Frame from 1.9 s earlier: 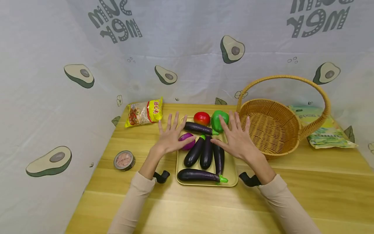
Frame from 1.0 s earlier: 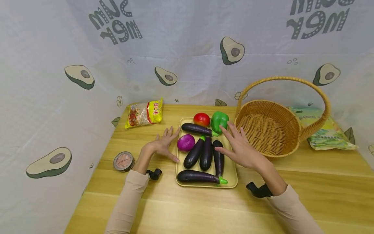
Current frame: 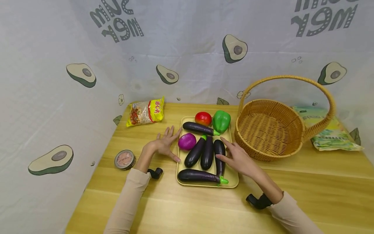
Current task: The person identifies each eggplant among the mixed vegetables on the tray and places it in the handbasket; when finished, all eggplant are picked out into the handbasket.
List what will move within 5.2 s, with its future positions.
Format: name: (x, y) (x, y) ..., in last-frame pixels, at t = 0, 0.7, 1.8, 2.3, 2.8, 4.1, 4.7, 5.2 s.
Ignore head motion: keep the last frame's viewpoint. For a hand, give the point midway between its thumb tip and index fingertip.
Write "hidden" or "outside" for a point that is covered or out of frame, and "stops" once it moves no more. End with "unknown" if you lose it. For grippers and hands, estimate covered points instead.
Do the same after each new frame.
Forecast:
dark purple eggplant: (220, 159) (221, 157) (243, 134) (265, 119) (268, 118) (270, 120) (263, 126) (263, 126)
right hand: (226, 146) (226, 147) (251, 121) (272, 106) (273, 108) (275, 112) (274, 109) (250, 119)

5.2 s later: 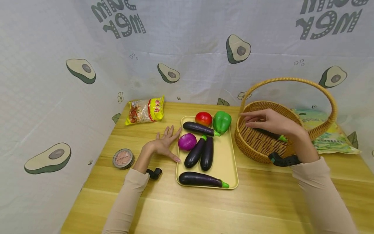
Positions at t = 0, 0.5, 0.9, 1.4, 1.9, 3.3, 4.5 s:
dark purple eggplant: (200, 129) (200, 129) (200, 129) (200, 128) (199, 129) (225, 117) (268, 117)
right hand: (252, 120) (216, 123) (210, 127) (207, 129) (207, 129) (237, 116) (284, 115)

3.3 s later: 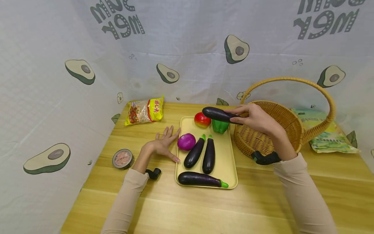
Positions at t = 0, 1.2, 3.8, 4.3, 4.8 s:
dark purple eggplant: (224, 116) (267, 117) hidden (264, 120) (264, 120)
right hand: (236, 116) (282, 114) unknown

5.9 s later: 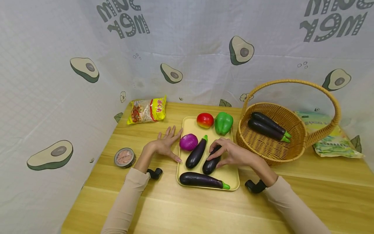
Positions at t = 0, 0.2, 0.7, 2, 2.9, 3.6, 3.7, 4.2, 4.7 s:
dark purple eggplant: (213, 159) (214, 159) (215, 155) (267, 124) (264, 129) (263, 134) (259, 136) stops
right hand: (218, 166) (219, 166) (219, 158) (269, 119) (261, 126) (262, 130) stops

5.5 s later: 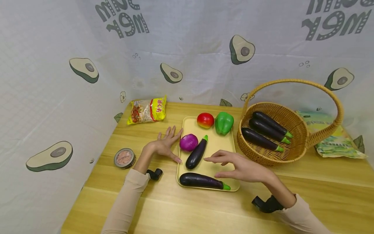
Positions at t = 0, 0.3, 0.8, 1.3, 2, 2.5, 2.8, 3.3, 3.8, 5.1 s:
dark purple eggplant: (202, 181) (202, 181) (202, 181) (201, 181) (209, 168) (242, 135) (264, 122) (271, 124) (267, 127) (264, 133)
right hand: (217, 169) (207, 180) (202, 182) (202, 182) (212, 167) (248, 136) (271, 121) (275, 120) (271, 123) (269, 130)

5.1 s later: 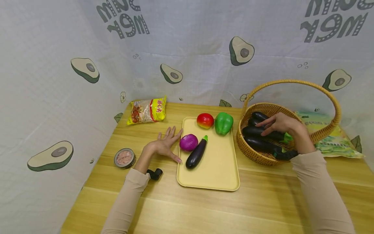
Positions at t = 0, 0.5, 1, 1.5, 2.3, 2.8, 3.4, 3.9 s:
dark purple eggplant: (196, 153) (196, 153) (196, 153) (196, 153) (197, 155) (198, 158) (199, 160) (216, 154)
right hand: (268, 130) (268, 131) (258, 126) (218, 144) (211, 151) (209, 157) (205, 162) (223, 155)

